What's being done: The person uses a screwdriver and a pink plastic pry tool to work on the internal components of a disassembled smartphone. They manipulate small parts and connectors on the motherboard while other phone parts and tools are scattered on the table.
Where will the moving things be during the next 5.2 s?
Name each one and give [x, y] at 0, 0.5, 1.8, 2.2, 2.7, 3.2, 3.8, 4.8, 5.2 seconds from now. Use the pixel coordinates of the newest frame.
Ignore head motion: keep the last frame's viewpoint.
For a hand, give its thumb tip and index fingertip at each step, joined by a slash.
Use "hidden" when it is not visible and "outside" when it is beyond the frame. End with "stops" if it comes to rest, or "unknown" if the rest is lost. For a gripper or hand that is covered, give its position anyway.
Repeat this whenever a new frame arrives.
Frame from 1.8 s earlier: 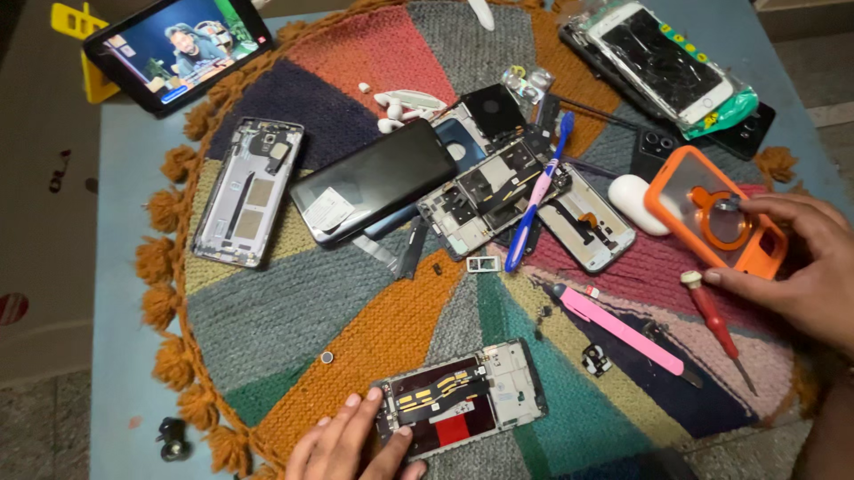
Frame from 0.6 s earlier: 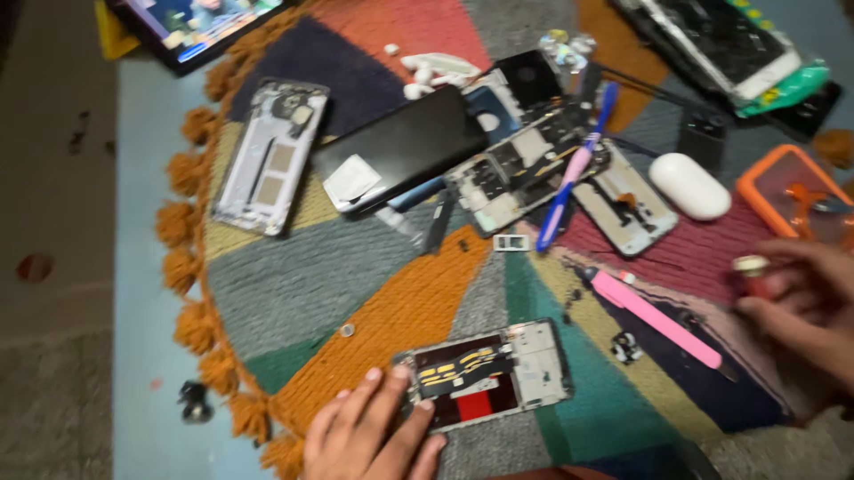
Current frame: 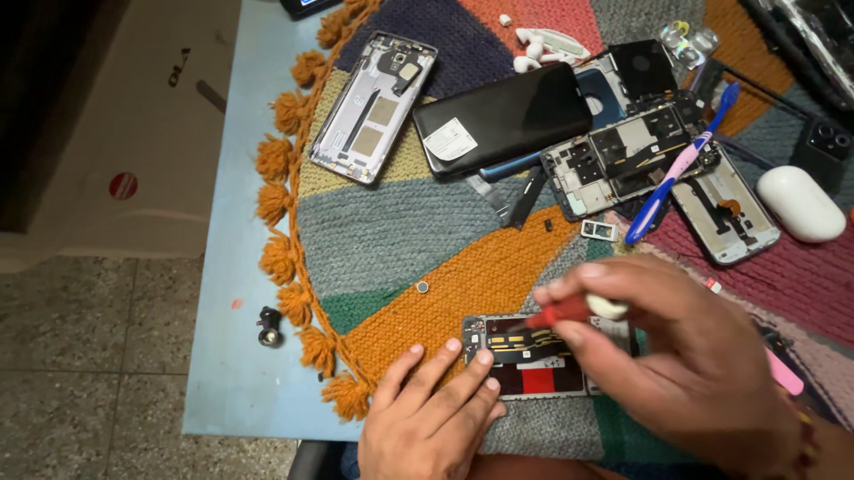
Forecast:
red screwdriver with white cap: [560, 313] [523, 308] hidden hidden [531, 304] [535, 310] hidden [503, 329] [503, 328]
right hand: [577, 341]/[581, 267] [532, 331]/[534, 277] [531, 367]/[528, 339] [544, 375]/[528, 341] [554, 380]/[517, 347] [539, 384]/[505, 340] [561, 374]/[529, 336] [533, 367]/[535, 334] [529, 360]/[542, 333]

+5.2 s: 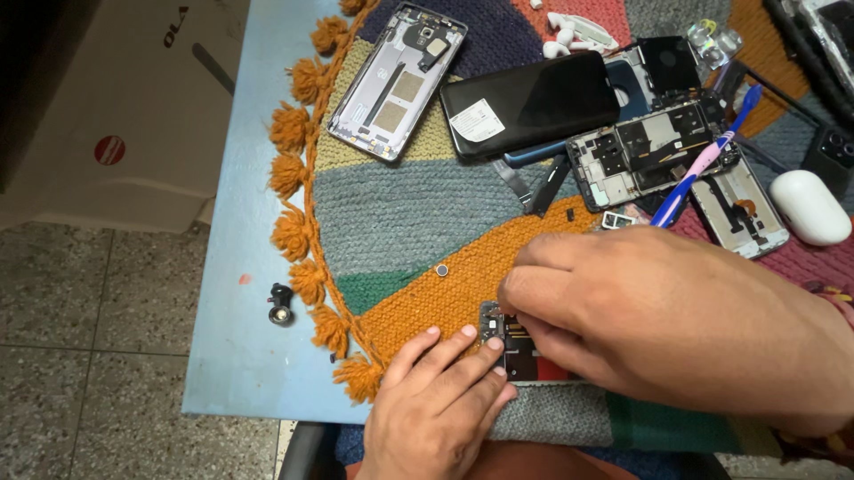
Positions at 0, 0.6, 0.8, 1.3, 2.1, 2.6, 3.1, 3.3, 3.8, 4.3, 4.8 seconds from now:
red screwdriver with white cap: [511, 317] hidden hidden hidden hidden hidden hidden hidden hidden [530, 296] [595, 263]
right hand: [537, 349]/[551, 323] [529, 347]/[541, 325] [537, 377]/[511, 345] [535, 346]/[509, 303] [560, 355]/[547, 320] [536, 361]/[519, 309] [533, 366]/[518, 318] [552, 368]/[526, 323] [564, 358]/[547, 323] [562, 329]/[569, 299] [560, 291]/[572, 261]

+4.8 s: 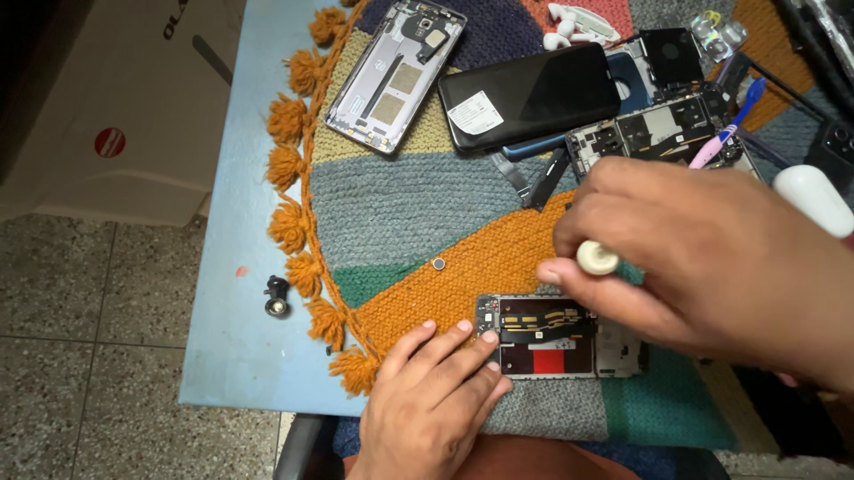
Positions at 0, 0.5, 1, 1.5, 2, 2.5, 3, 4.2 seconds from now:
red screwdriver with white cap: [594, 259] [538, 312] [528, 317] [525, 325] [518, 354] hidden hidden [562, 223]
right hand: [558, 286]/[571, 256] [521, 348]/[529, 313] [508, 351]/[512, 320] [503, 360]/[509, 326] [517, 382]/[503, 352] [525, 403]/[496, 359] [531, 406]/[502, 359] [580, 253]/[578, 231]

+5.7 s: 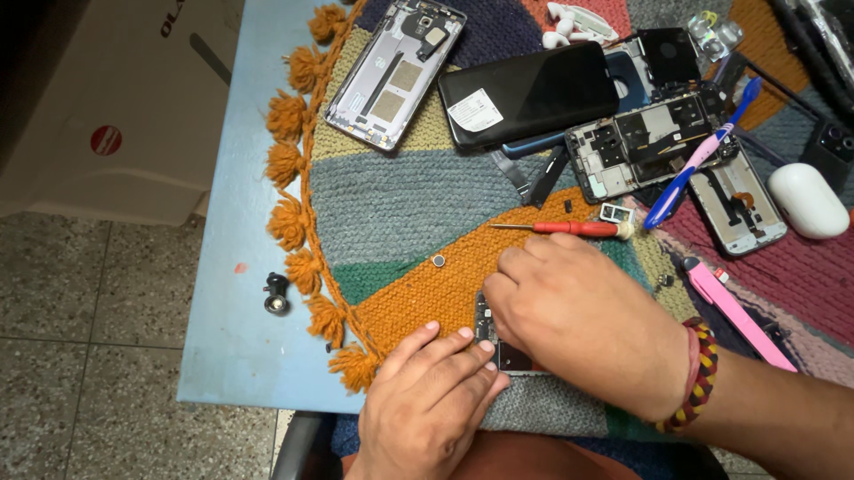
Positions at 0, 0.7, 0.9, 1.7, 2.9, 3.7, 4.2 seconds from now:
right hand: [502, 317]/[516, 314] [504, 310]/[509, 293] [505, 310]/[507, 291] [498, 286]/[496, 279] [503, 330]/[493, 310] [496, 321]/[491, 301] [504, 292]/[499, 279]

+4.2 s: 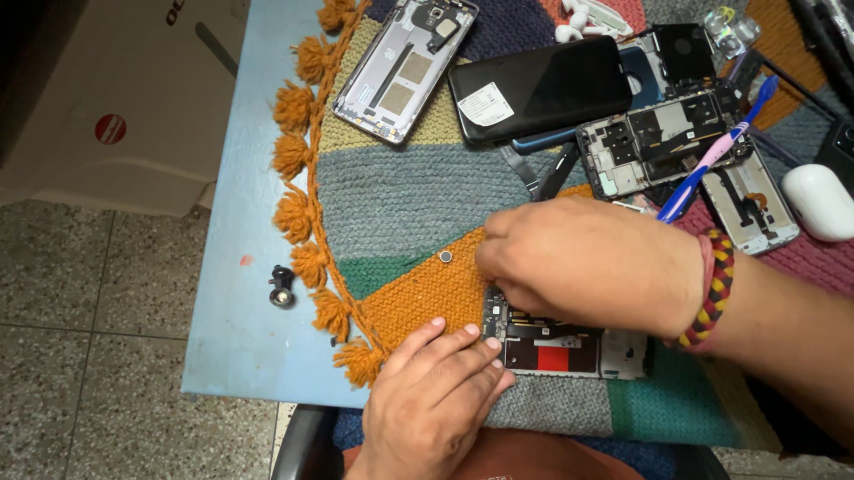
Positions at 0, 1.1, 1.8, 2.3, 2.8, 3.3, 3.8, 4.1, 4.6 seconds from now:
red screwdriver with white cap: [576, 226] [576, 226] [558, 222] [585, 222] stops
right hand: [510, 290]/[504, 276] [493, 327]/[492, 310] [577, 255]/[565, 220] [528, 359]/[525, 336] [516, 347]/[511, 332] [512, 352]/[503, 332] [509, 350]/[507, 337] [505, 344]/[503, 331] [527, 353]/[514, 325]

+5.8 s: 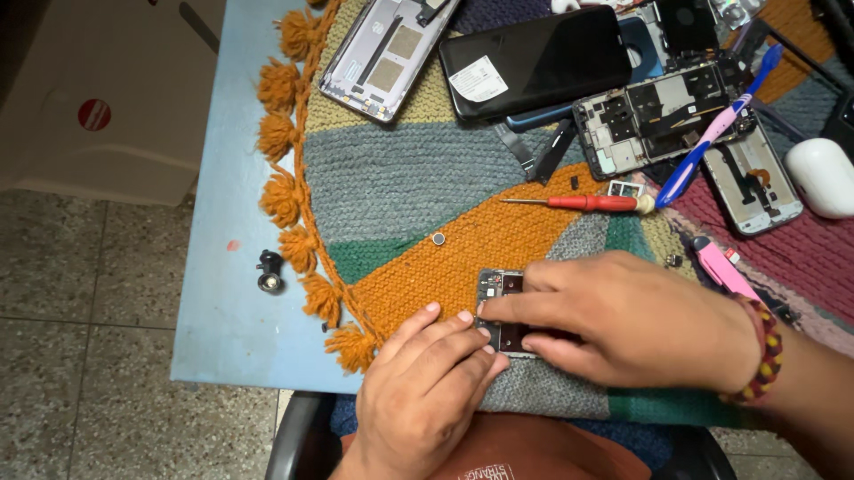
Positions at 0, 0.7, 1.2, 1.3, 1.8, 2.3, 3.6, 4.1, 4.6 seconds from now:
red screwdriver with white cap: [583, 203] [583, 203] [583, 203] [583, 203] [583, 203] [583, 207] [525, 319] hidden hidden
right hand: [534, 353]/[490, 312] [544, 355]/[506, 323] [544, 355]/[511, 325] [542, 339]/[520, 305] [560, 283]/[553, 253] [605, 221]/[607, 194] [545, 346]/[566, 316] [572, 368]/[575, 333] [578, 408]/[561, 343]

